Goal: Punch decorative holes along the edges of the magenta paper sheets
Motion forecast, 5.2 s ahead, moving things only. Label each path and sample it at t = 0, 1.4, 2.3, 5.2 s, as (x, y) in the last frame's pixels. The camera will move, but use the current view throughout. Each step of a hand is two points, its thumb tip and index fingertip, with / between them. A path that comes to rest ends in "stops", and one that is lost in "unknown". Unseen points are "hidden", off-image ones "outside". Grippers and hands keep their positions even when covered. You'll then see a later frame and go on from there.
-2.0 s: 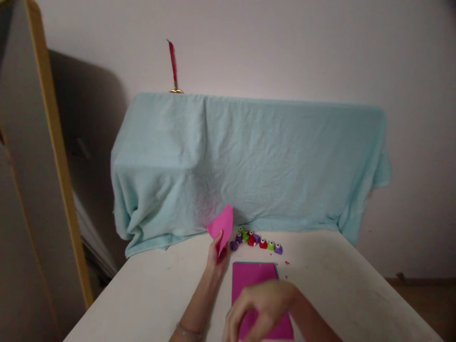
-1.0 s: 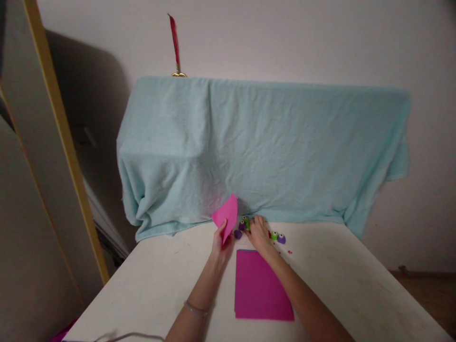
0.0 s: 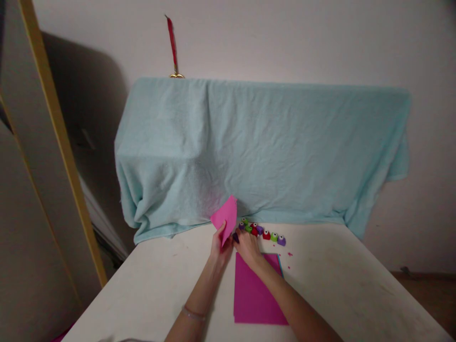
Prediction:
magenta paper sheet with punched edge: (225, 219) (242, 229) (250, 237) hidden
purple googly-eyed craft punch: (236, 237) (277, 236) (277, 237) hidden
left hand: (227, 222)/(228, 222) (237, 227)/(239, 226) (244, 232)/(244, 233) unknown
right hand: (236, 239)/(237, 233) (279, 234)/(275, 233) (279, 237)/(278, 229) unknown

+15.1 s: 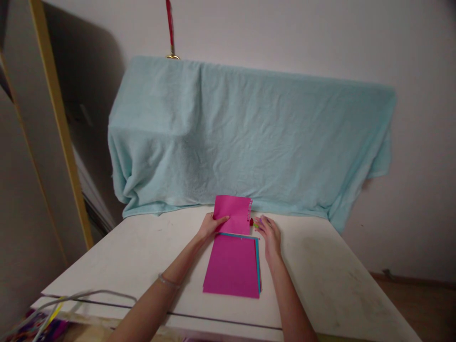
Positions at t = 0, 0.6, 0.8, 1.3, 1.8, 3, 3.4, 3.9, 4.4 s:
magenta paper sheet with punched edge: (232, 215) (233, 215) (234, 216) (233, 216) (232, 216) (216, 200) stops
purple googly-eyed craft punch: (260, 222) (269, 223) (269, 223) (271, 224) (271, 225) (251, 228) stops
left hand: (230, 217)/(228, 218) (230, 218)/(228, 219) (230, 218)/(228, 219) (230, 218)/(228, 218) (230, 218)/(227, 218) (219, 209)/(219, 205) stops
right hand: (264, 218)/(262, 217) (278, 219)/(263, 221) (278, 219)/(262, 222) (279, 220)/(265, 223) (279, 221)/(265, 222) (247, 227)/(249, 225) stops

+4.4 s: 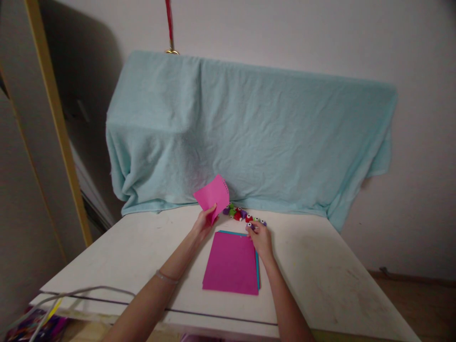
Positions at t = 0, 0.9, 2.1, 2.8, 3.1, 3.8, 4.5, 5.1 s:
magenta paper sheet with punched edge: (213, 197) (213, 197) (203, 202) stops
left hand: (217, 206)/(217, 204) (217, 207)/(217, 204) (209, 207)/(211, 209) stops
right hand: (247, 227)/(248, 224) (250, 226)/(250, 221) (256, 221)/(255, 221) (255, 220)/(254, 222) (255, 221)/(254, 222) (254, 222)/(253, 223) (230, 210)/(233, 209) (225, 205)/(228, 204)

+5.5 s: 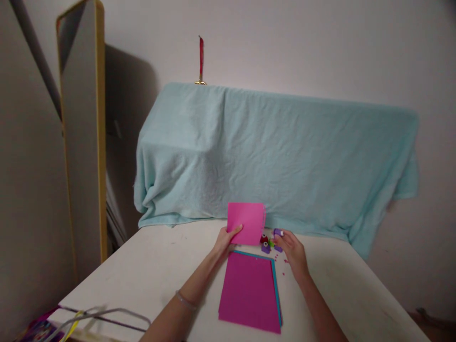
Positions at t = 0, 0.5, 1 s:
magenta paper sheet with punched edge: (246, 223) (254, 233) (253, 230)
left hand: (240, 226)/(241, 229) (249, 234)/(247, 237) (248, 233)/(245, 238)

